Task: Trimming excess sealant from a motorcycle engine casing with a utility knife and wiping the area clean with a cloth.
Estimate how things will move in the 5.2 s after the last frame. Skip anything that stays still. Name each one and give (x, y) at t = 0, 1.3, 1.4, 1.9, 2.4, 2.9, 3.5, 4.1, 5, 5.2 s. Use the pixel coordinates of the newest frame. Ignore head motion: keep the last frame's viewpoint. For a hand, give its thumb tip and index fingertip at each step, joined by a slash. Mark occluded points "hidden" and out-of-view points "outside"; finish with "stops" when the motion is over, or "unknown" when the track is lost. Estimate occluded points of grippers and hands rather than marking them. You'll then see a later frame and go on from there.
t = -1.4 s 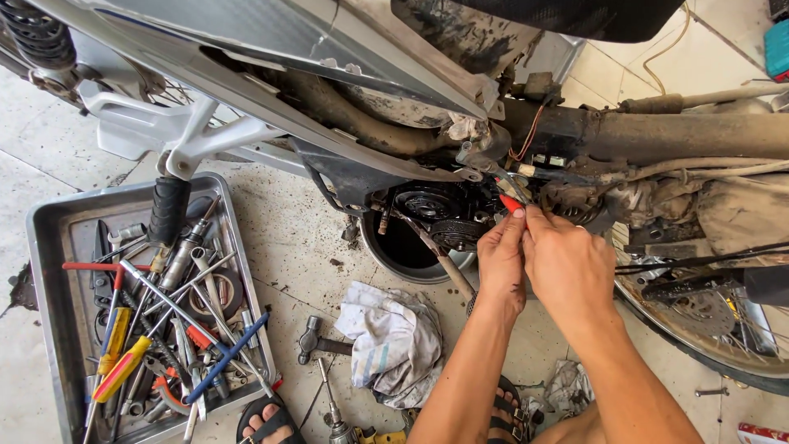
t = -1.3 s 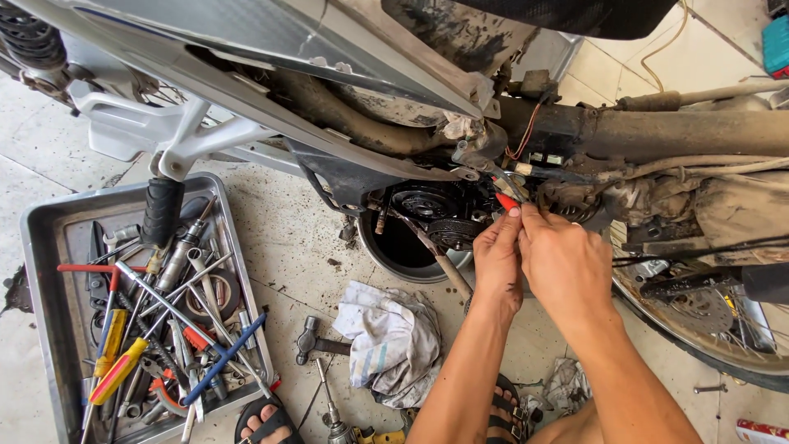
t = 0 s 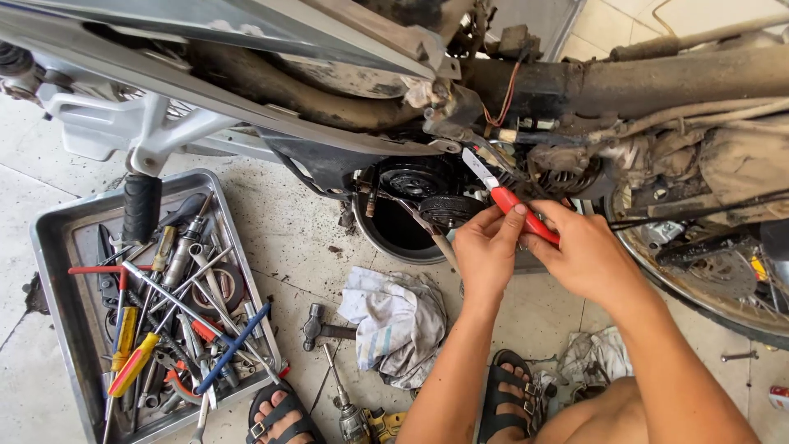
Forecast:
red-handled utility knife: (512, 205) (481, 179) (482, 176) (467, 167) (462, 160) (459, 157) (459, 159) (472, 155) (479, 161) (483, 161)
left hand: (522, 209)/(512, 209) (455, 193)/(445, 188) (449, 202)/(433, 196) (473, 190)/(451, 172) (504, 203)/(492, 178) (510, 204)/(481, 195) (520, 198)/(485, 187) (529, 184)/(493, 179) (523, 201)/(499, 183) (520, 208)/(497, 189)
right hand: (530, 244)/(529, 209) (492, 202)/(487, 182) (492, 198)/(490, 180) (484, 188)/(481, 172) (480, 192)/(476, 174) (472, 204)/(469, 189) (484, 205)/(480, 191) (486, 211)/(481, 198) (499, 221)/(493, 210) (500, 224)/(494, 214)

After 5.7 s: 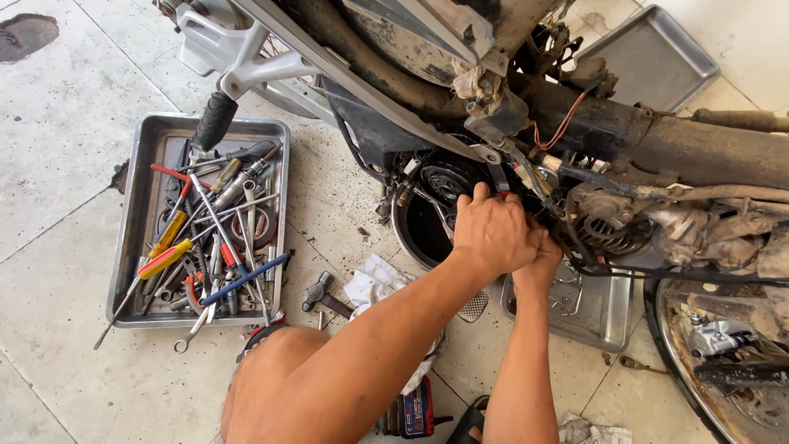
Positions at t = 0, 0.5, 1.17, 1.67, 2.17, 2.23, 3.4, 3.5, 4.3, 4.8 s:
left hand: (538, 236)/(507, 213) (541, 241)/(510, 213) (543, 245)/(513, 212) (541, 253)/(514, 215) (531, 249)/(516, 216) (529, 250)/(517, 217) (532, 258)/(518, 217) (533, 259)/(520, 215) stops
right hand: (521, 289)/(518, 276) (522, 292)/(518, 280) (525, 293)/(520, 282) (524, 234)/(518, 222) (525, 232)/(519, 221) (525, 232)/(521, 222) (513, 230)/(514, 224) (513, 230)/(514, 224) (503, 256)/(505, 250) (514, 263)/(516, 257)

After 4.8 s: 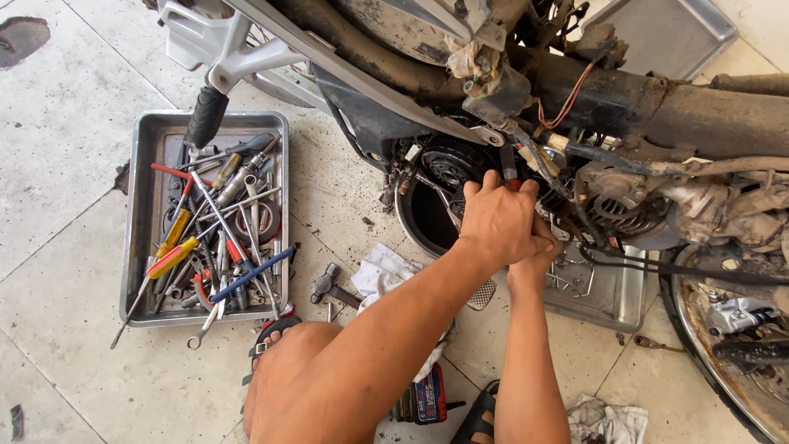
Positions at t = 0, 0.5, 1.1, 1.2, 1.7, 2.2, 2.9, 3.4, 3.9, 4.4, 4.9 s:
left hand: (546, 242)/(527, 191) (548, 240)/(530, 188) (555, 239)/(535, 193) (554, 240)/(533, 193) (559, 242)/(531, 195) (557, 234)/(526, 215) (576, 245)/(529, 221) (561, 239)/(521, 219) (556, 244)/(524, 227) (558, 235)/(529, 224) (566, 243)/(528, 221)
right hand: (524, 243)/(525, 237) (524, 252)/(526, 246) (523, 256)/(525, 249) (531, 259)/(533, 252) (527, 270)/(528, 263) unknown

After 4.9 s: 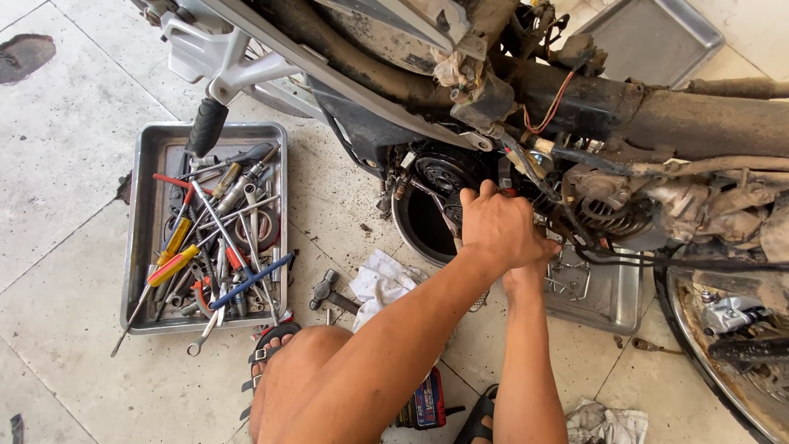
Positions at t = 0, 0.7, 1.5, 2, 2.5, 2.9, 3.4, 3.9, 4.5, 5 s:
red-handled utility knife: (508, 191) (507, 190) (510, 191) (507, 190) (515, 196) (539, 239) (526, 274) (528, 312) (492, 318) (571, 286)
stained white cloth: (381, 285) (381, 285) (381, 285) (381, 285) (381, 285) (381, 285) (400, 312) (415, 235) (385, 247) (426, 297)
left hand: (553, 246)/(517, 226) (549, 246)/(515, 223) (557, 247)/(517, 225) (554, 246)/(517, 226) (545, 252)/(521, 236) (523, 316)/(520, 296) (417, 353)/(408, 333) (390, 261)/(399, 254) (387, 265)/(389, 259) (413, 290)/(404, 268)

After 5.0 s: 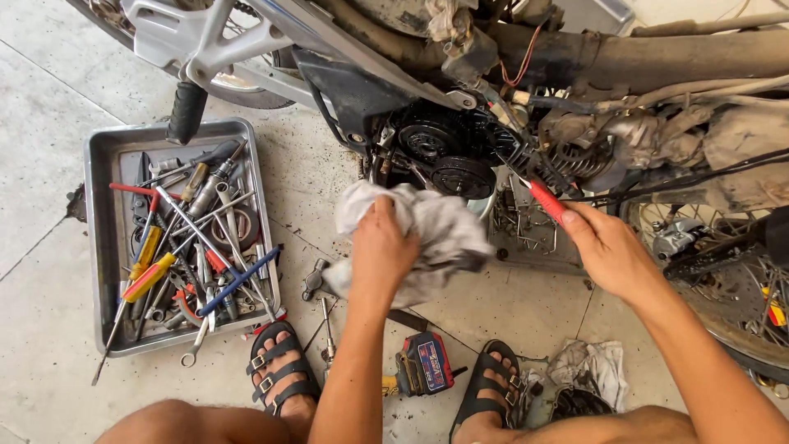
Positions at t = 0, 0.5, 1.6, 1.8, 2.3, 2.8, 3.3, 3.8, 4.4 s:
red-handled utility knife: (545, 200) (514, 169) hidden hidden hidden hidden hidden hidden hidden
stained white cloth: (417, 238) (444, 200) (431, 186) (431, 184) (436, 180) stops
left hand: (406, 231)/(394, 212) (478, 173)/(471, 163) (493, 171)/(480, 135) (492, 171)/(480, 134) (490, 169)/(481, 135) stops
right hand: (566, 217)/(560, 210) (513, 194)/(508, 159) (509, 185)/(504, 157) (508, 187)/(504, 158) (510, 194)/(509, 158) (514, 200)/(515, 162) stops

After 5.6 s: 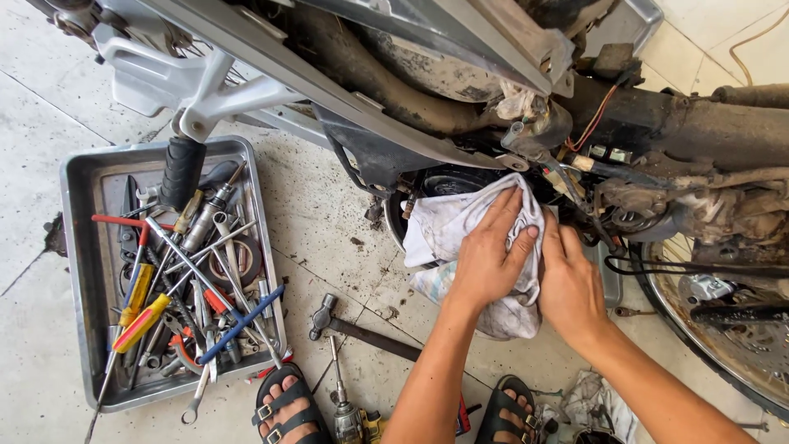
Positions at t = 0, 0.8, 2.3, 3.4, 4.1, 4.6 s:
left hand: (532, 233)/(523, 191) (533, 236)/(523, 193) (515, 227)/(506, 203) (517, 218)/(517, 187) (519, 224)/(512, 202) (512, 222)/(509, 199)
right hand: (549, 260)/(545, 212) (546, 264)/(545, 214) (562, 247)/(561, 208) (536, 237)/(534, 202) (541, 239)/(536, 211) (539, 241)/(535, 211)

